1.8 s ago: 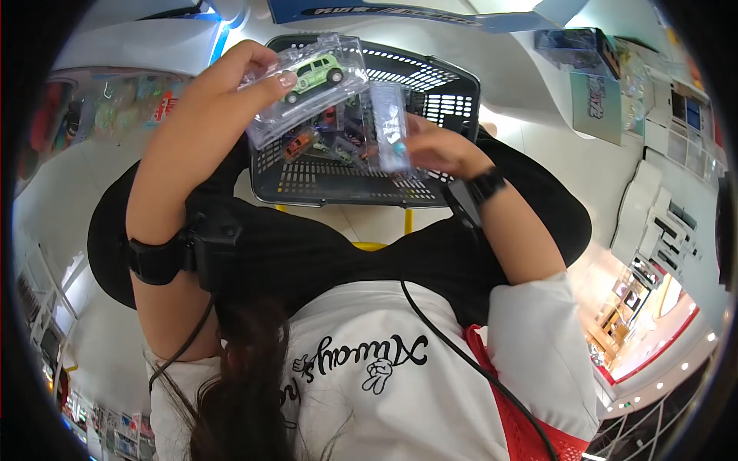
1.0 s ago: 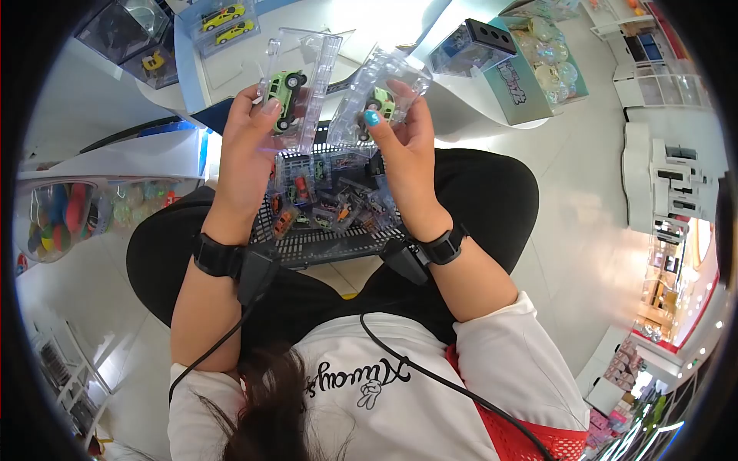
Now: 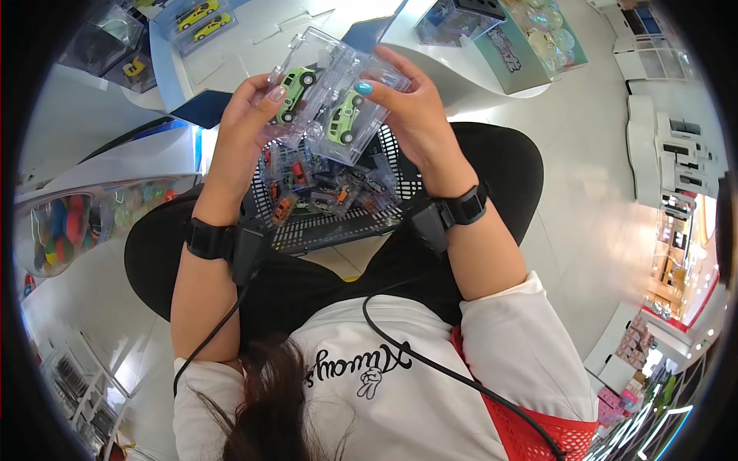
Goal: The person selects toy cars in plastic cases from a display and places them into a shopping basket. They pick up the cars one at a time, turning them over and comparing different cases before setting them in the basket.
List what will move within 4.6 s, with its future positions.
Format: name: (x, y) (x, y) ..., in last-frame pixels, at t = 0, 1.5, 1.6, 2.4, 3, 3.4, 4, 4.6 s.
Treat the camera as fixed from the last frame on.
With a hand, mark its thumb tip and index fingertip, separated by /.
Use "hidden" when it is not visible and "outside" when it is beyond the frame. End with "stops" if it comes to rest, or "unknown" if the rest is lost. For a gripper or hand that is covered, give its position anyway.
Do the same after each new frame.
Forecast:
green toy SUV in clear case: (297, 88) (251, 61) (262, 68) (315, 117) (306, 84) (285, 34) (254, 10) outside
green toy SUV in clear case: (349, 115) (367, 106) (373, 109) (379, 115) (368, 106) (319, 85) (262, 61) outside
left hand: (275, 89)/(284, 75) (232, 73)/(235, 54) (238, 82)/(249, 48) (330, 143)/(338, 119) (285, 108)/(251, 42) (263, 99)/(263, 54) (207, 112)/(162, 65) (234, 131)/(237, 96)
right hand: (363, 88)/(374, 50) (398, 83)/(389, 59) (402, 71)/(368, 64) (394, 82)/(361, 73) (395, 82)/(368, 64) (348, 90)/(382, 45) (310, 15)/outside outside

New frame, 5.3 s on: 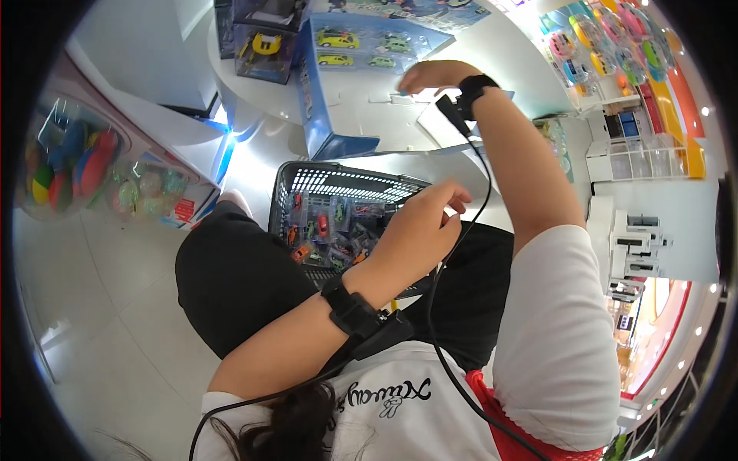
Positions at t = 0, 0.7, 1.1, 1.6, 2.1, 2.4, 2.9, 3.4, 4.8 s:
orange toy taxi in clear case: (301, 254) (301, 254) (301, 254) (301, 254) (301, 254) (301, 254) (301, 254) (303, 251) (405, 218)
left hand: (454, 217)/(464, 202) (453, 225)/(458, 211) (453, 225)/(458, 214) (430, 226)/(439, 217) (387, 232)/(392, 220) (354, 246)/(357, 234) (328, 205)/(326, 199) (297, 263)/(293, 245) (294, 247)/(286, 248)
right hand: (407, 94)/(403, 86) (412, 84)/(410, 84) (427, 69)/(415, 62) (436, 71)/(427, 52) (462, 221)/(461, 184) (428, 268)/(420, 240) (414, 264)/(407, 247) (411, 267)/(405, 253) (415, 231)/(420, 214)

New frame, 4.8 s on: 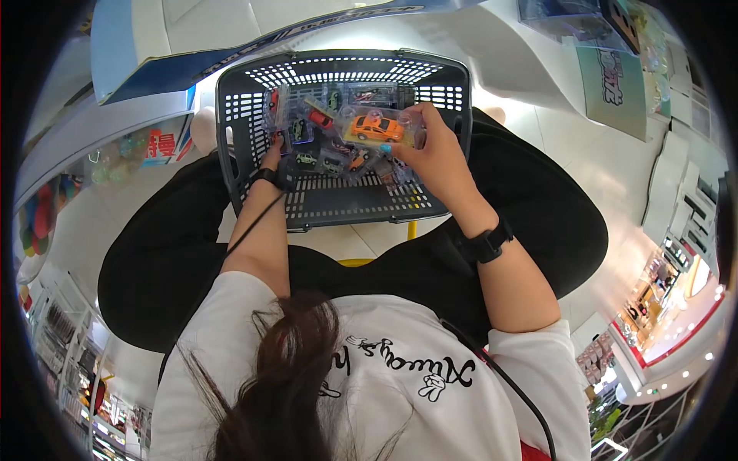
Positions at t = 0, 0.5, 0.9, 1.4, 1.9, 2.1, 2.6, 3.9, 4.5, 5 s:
orange toy taxi in clear case: (378, 127) (375, 125) (377, 129) (343, 126) (510, 284) (701, 109) (669, 79) (508, 95) (453, 87) outside
orange toy taxi in clear case: hidden hidden (279, 149) (281, 157) (287, 180) (200, 90) hidden outside (307, 13) hidden
left hand: (293, 148)/(287, 150) (278, 126)/(284, 133) (267, 128)/(275, 132) (278, 141)/(280, 142) (237, 203)/(241, 172) (98, 275)/(133, 143) unknown
right hand: (395, 149)/(409, 119) (394, 139)/(397, 118) (395, 146)/(397, 118) (359, 142)/(371, 106) unknown

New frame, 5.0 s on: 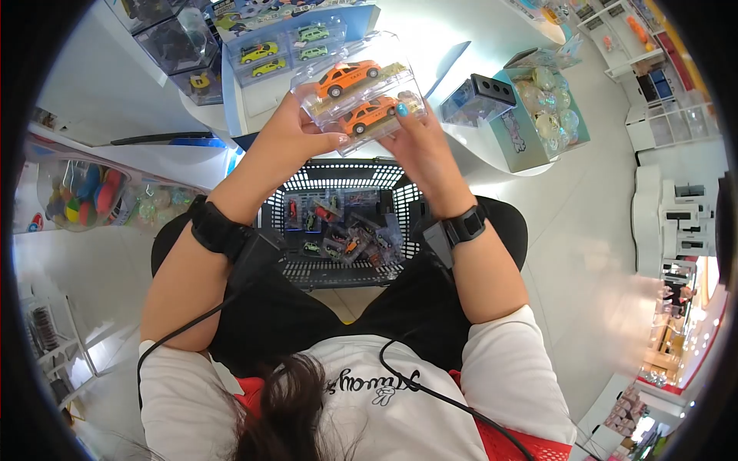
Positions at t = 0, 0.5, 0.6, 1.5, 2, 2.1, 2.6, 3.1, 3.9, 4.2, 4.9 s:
orange toy taxi in clear case: (370, 115) (354, 136) (351, 134) (361, 40) (362, 46) (361, 45) (361, 45) (362, 47) (287, 76) (267, 90) (268, 80)
orange toy taxi in clear case: (348, 77) (364, 106) (360, 102) (366, 27) (369, 29) (372, 29) (371, 27) (374, 31) (284, 58) (265, 71) (265, 62)
left hand: (346, 134)/(328, 86) (328, 141)/(328, 100) (325, 137)/(324, 97) (373, 180)/(383, 139) (377, 190)/(390, 156) (374, 189)/(387, 154) (369, 191)/(382, 156) (369, 190)/(381, 157) (365, 202)/(382, 172) (361, 199)/(378, 172) (359, 201)/(371, 180)
right hand: (399, 110)/(397, 89) (383, 130)/(374, 78) (383, 131)/(372, 78) (384, 39)/(373, 17) (384, 37)/(392, 11) (387, 36)/(405, 17) (384, 34)/(397, 24) (386, 48)/(396, 23) (306, 62)/(304, 45) (282, 73)/(283, 48) (276, 69)/(296, 61)

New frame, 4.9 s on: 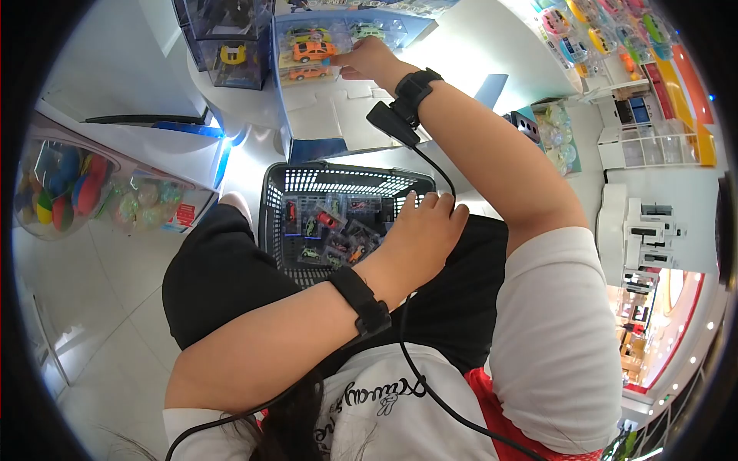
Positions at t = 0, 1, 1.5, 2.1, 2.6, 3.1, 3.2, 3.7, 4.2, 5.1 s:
light green toy car in clear case: (334, 259) (334, 259) (334, 259) (330, 255) (328, 252) (354, 226) (364, 227) (536, 159) (488, 140) (487, 64)
light green toy car in clear case: (310, 254) (310, 254) (310, 254) (309, 254) (305, 260) (330, 263) (333, 262) (379, 251) (421, 146) (448, 58)
left hand: (440, 230)/(454, 212) (323, 236)/(323, 229) (308, 261)/(309, 246) (302, 260)/(299, 242) (306, 267)/(301, 254) (320, 263)/(311, 249) (321, 254)/(313, 240) (381, 231)/(383, 202) (443, 101)/(434, 97) (416, 113)/(401, 91)
right hand: (330, 63)/(348, 58) (392, 246)/(389, 230) (371, 245)/(370, 236) (334, 261)/(322, 252) (335, 257)/(327, 248) (367, 228)/(372, 225) (386, 223)/(379, 225) (550, 183)/(521, 143) (494, 158)/(481, 125) (476, 83)/(488, 57)

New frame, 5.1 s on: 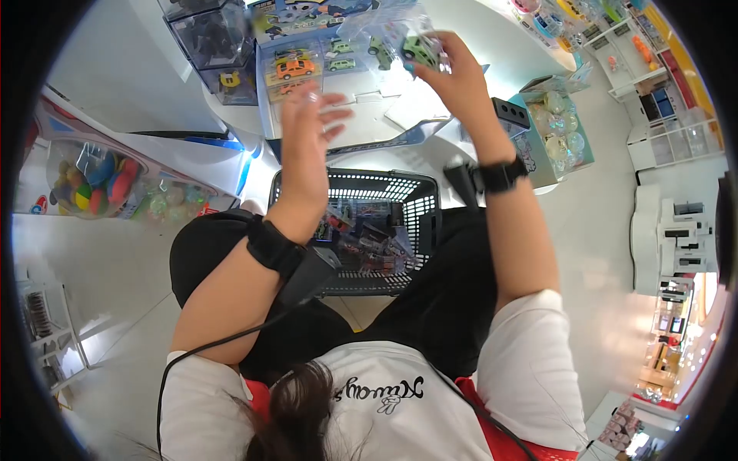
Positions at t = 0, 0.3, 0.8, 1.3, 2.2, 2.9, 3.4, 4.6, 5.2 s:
light green toy car in clear case: (420, 48) (388, 46) (359, 61) (363, 60) hidden hidden hidden hidden hidden
light green toy car in clear case: (382, 52) (378, 67) (346, 79) (349, 80) hidden hidden hidden hidden hidden
left hand: (320, 100)/(324, 87) (408, 186)/(408, 170) (407, 202)/(407, 178) (402, 214)/(402, 192) (350, 304)/(354, 288) (357, 261)/(367, 237) (344, 256)/(349, 239) (311, 237)/(319, 220) (311, 256)/(310, 250)
right hand: (410, 68)/(420, 42) (391, 58)/(378, 36) (365, 69)/(364, 46) (358, 68)/(384, 49) (404, 227)/(393, 210) (403, 256)/(403, 243) (361, 267)/(375, 248) (376, 245)/(380, 242) (379, 246)/(383, 249)

